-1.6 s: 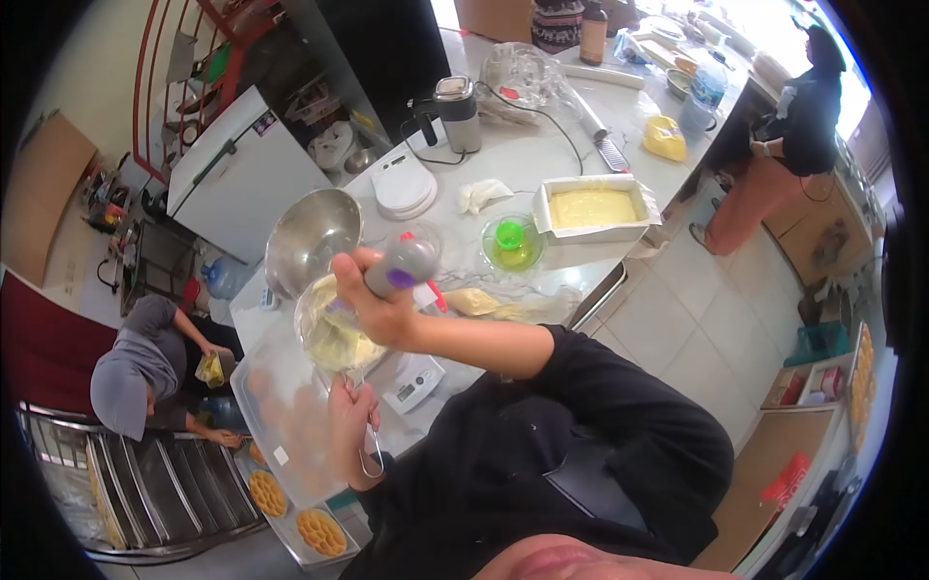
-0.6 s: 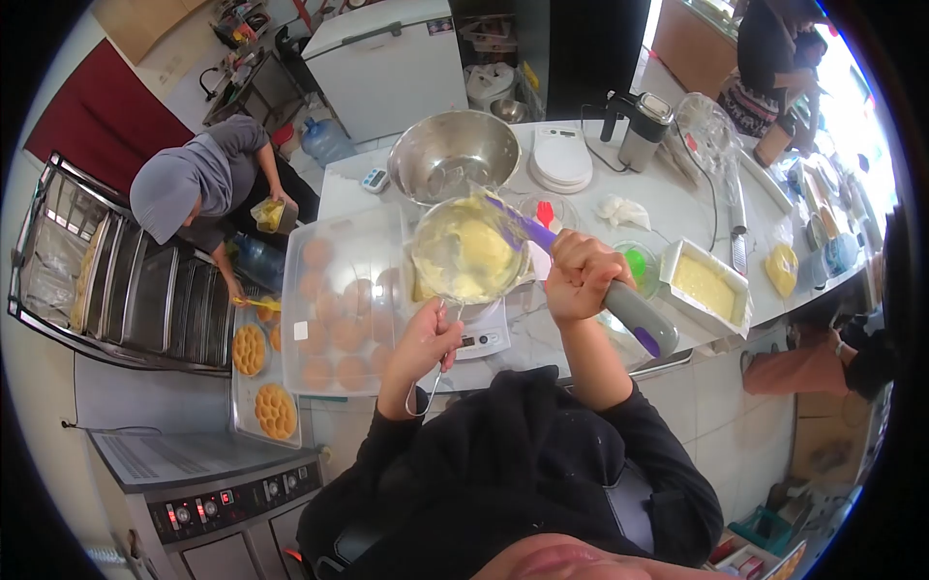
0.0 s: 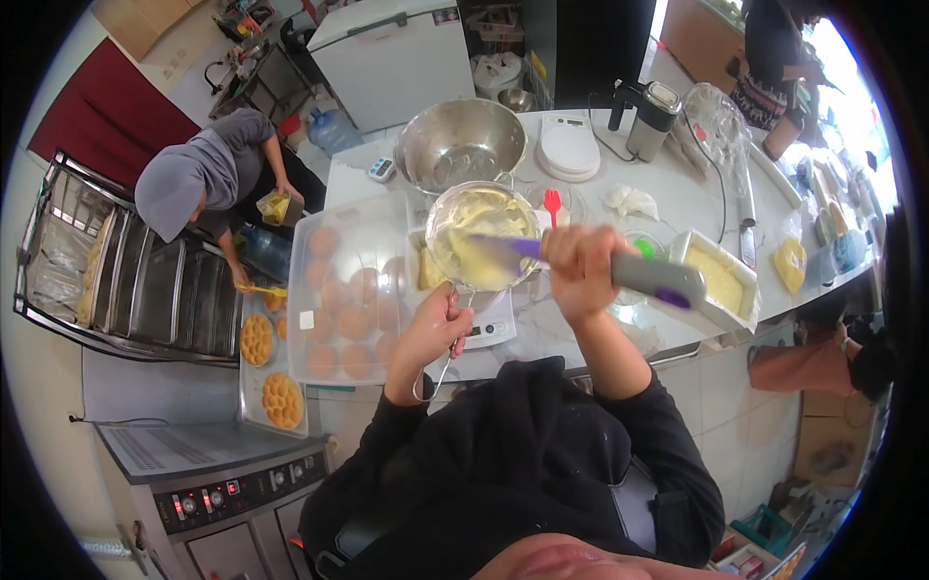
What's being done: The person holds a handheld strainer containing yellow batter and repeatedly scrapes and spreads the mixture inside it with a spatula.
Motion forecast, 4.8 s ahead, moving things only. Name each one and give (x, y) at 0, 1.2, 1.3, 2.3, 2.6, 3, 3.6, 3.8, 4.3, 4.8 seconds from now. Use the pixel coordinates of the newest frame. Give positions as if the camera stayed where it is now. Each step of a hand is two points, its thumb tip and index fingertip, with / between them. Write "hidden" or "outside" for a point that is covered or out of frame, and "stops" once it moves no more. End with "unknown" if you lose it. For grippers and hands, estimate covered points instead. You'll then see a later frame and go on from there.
metal mesh strainer: (482, 236) (456, 229) (447, 227) (432, 253) (425, 248) (466, 248) (575, 247) (693, 259) (749, 275) (748, 263)
purple spatula with gray handle: (559, 257) (540, 213) (577, 203) (601, 243) (630, 259) (573, 262) (650, 277) (732, 293) (807, 297) (815, 297)
left hand: (473, 311)/(459, 308) (450, 302)/(433, 295) (438, 305)/(424, 298) (420, 327)/(407, 321) (406, 324)/(391, 320) (426, 330)/(413, 319) (522, 327)/(507, 313) (644, 327)/(630, 311) (730, 329)/(720, 317) (733, 320)/(724, 309)
right hand: (598, 243)/(579, 266) (521, 169)/(520, 213) (553, 154)/(540, 199) (701, 210)/(662, 238) (731, 272)/(697, 282) (637, 259)/(614, 271) (709, 287)/(693, 294) (780, 311)/(767, 316) (844, 295)/(832, 306) (855, 294)/(843, 304)

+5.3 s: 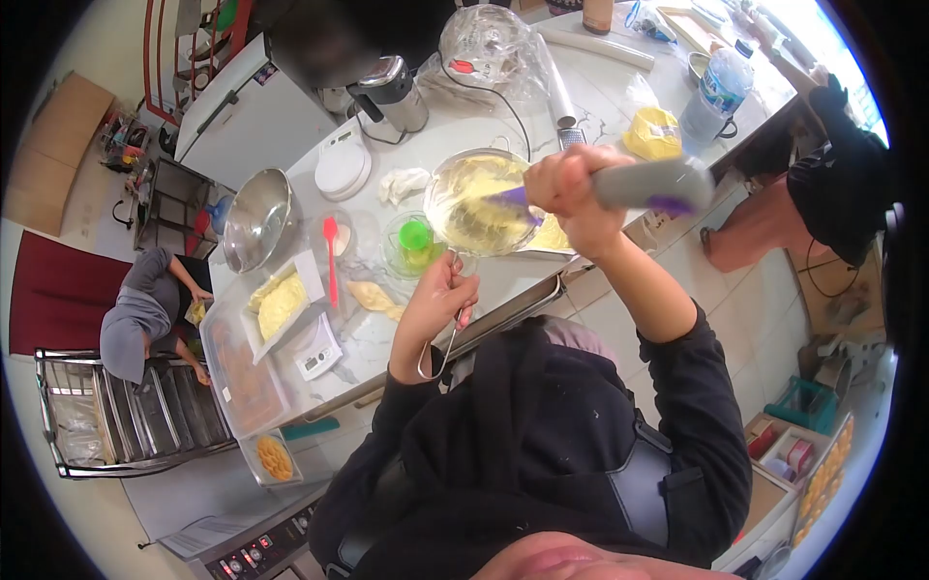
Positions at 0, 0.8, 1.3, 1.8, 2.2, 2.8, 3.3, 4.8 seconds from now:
metal mesh strainer: (483, 203) (476, 200) (470, 189) (479, 211) (480, 211) (483, 208) (490, 206) (487, 200)
purple spatula with gray handle: (559, 191) (557, 211) (567, 193) (504, 161) (561, 157) (593, 167) (621, 154) (579, 157)
right hand: (582, 162)/(578, 196) (614, 205)/(599, 220) (568, 175)/(576, 207) (436, 165)/(468, 178) (497, 131)/(518, 159) (600, 119)/(603, 167) (622, 115)/(624, 159) (548, 113)/(550, 152)

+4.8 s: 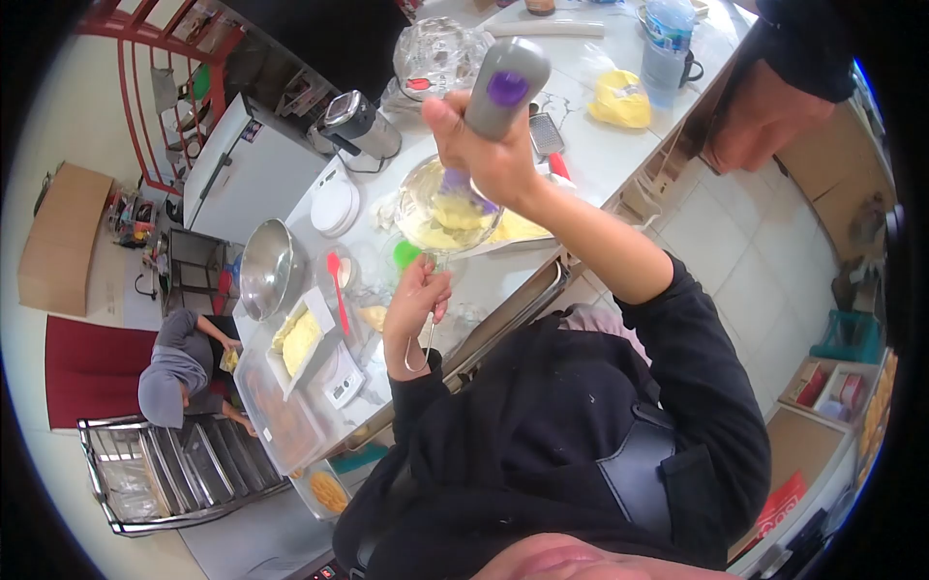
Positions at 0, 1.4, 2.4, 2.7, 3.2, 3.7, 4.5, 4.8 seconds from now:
purple spatula with gray handle: (476, 138) (511, 150) (525, 158) (503, 156) (497, 174) (506, 160) (480, 226) (462, 213)
right hand: (426, 109)/(452, 142) (452, 112)/(460, 155) (476, 130)/(488, 156) (448, 139)/(480, 164) (443, 158)/(461, 180) (455, 146)/(469, 157) (507, 223)/(522, 227) (476, 228)/(503, 224)

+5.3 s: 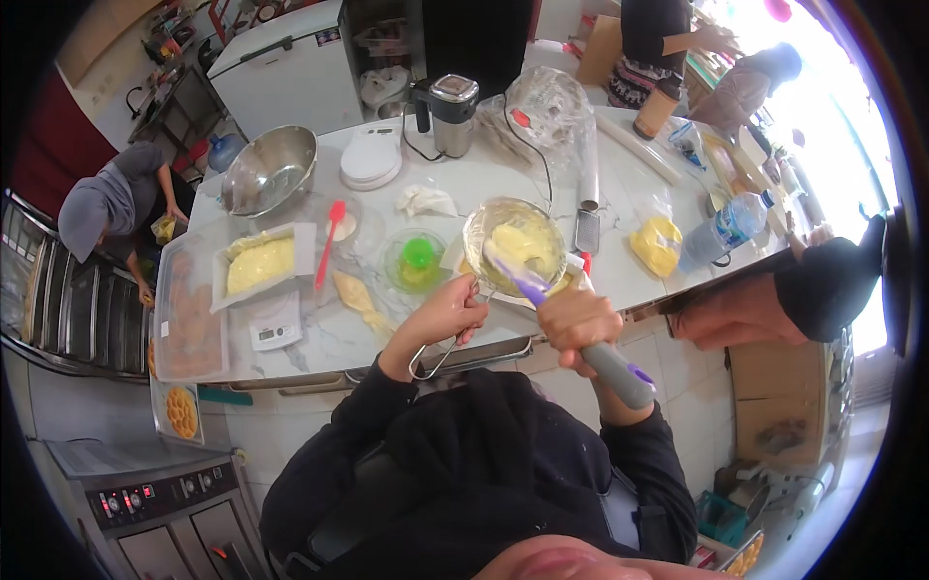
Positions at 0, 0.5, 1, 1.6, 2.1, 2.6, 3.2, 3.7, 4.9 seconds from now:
purple spatula with gray handle: (559, 319) (572, 331) (582, 278) (518, 332) (550, 333) (592, 296) (600, 262) (562, 306) (589, 304)
left hand: (486, 311)/(480, 299) (483, 312)/(476, 299) (478, 309)/(471, 296) (479, 307)/(482, 291) (484, 307)/(483, 291) (490, 293)/(488, 280) (490, 296)/(480, 285) stops
right hand: (565, 358)/(566, 344) (564, 376)/(575, 361) (617, 326)/(607, 316) (532, 397)/(544, 366) (584, 396)/(582, 365) (628, 336)/(617, 332) (613, 306)/(616, 306) (553, 343)/(562, 335) (617, 369)/(609, 347)

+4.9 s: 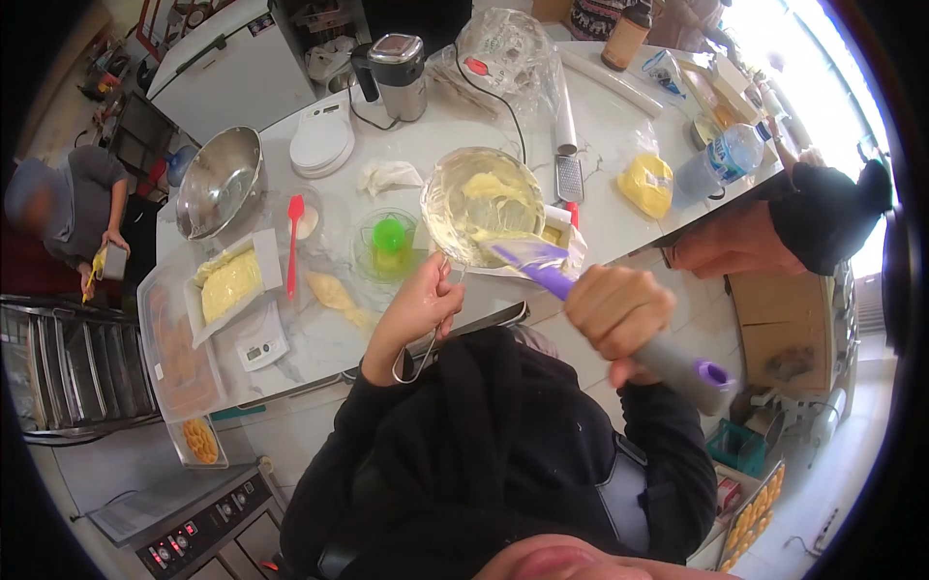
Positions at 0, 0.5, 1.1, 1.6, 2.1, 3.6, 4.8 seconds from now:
metal mesh strainer: (483, 207) (466, 203) (489, 209) (502, 213) (491, 210) (468, 215) (493, 221)
purple spatula with gray handle: (588, 302) (554, 315) (609, 288) (563, 273) (588, 261) (525, 280) (553, 253)
left hand: (466, 289)/(457, 277) (456, 285)/(444, 278) (466, 290)/(453, 280) (486, 295)/(471, 286) (480, 293)/(468, 285) (469, 294)/(455, 288) (488, 301)/(477, 291)
right hand: (628, 388)/(616, 347) (575, 396)/(586, 356) (639, 365)/(621, 340) (590, 326)/(570, 317) (615, 306)/(603, 297) (525, 357)/(547, 324) (583, 306)/(578, 293)

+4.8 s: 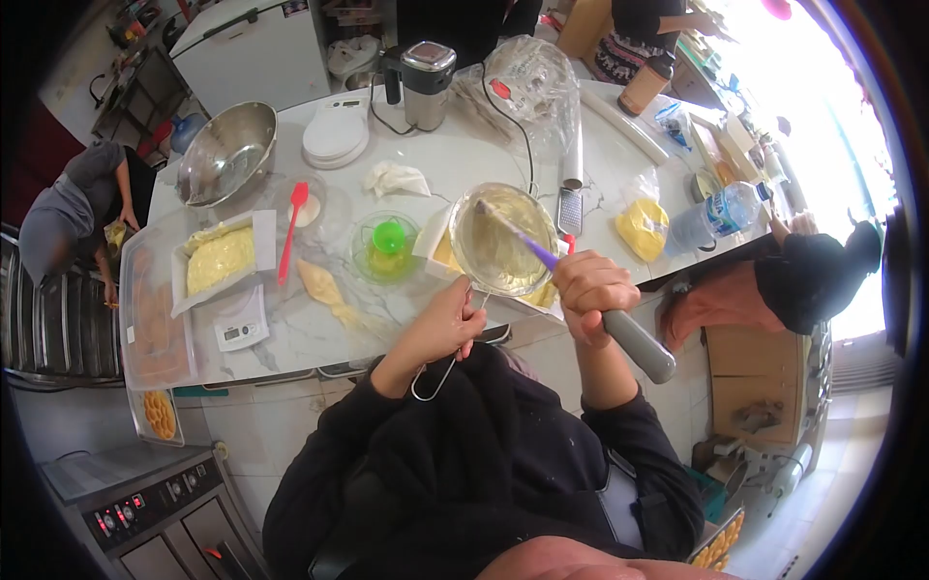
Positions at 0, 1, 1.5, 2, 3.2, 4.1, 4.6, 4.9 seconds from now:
metal mesh strainer: (502, 239) (493, 233) (509, 231) (500, 229) (524, 249) (502, 219) (485, 224) (452, 224)
purple spatula with gray handle: (566, 275) (564, 339) (569, 319) (668, 330) (638, 308) (671, 319) (588, 266) (619, 281)
left hand: (486, 316)/(476, 305) (477, 307)/(467, 297) (495, 308)/(482, 300) (484, 297)/(472, 289) (494, 319)/(486, 302) (482, 292)/(475, 279) (469, 304)/(465, 280) (440, 303)/(436, 279)
right hand: (591, 326)/(581, 317) (571, 396)/(577, 382) (602, 381)/(590, 360) (754, 380)/(720, 380) (688, 400)/(655, 352) (765, 369)/(730, 365) (670, 289)/(648, 295) (708, 299)/(686, 309)

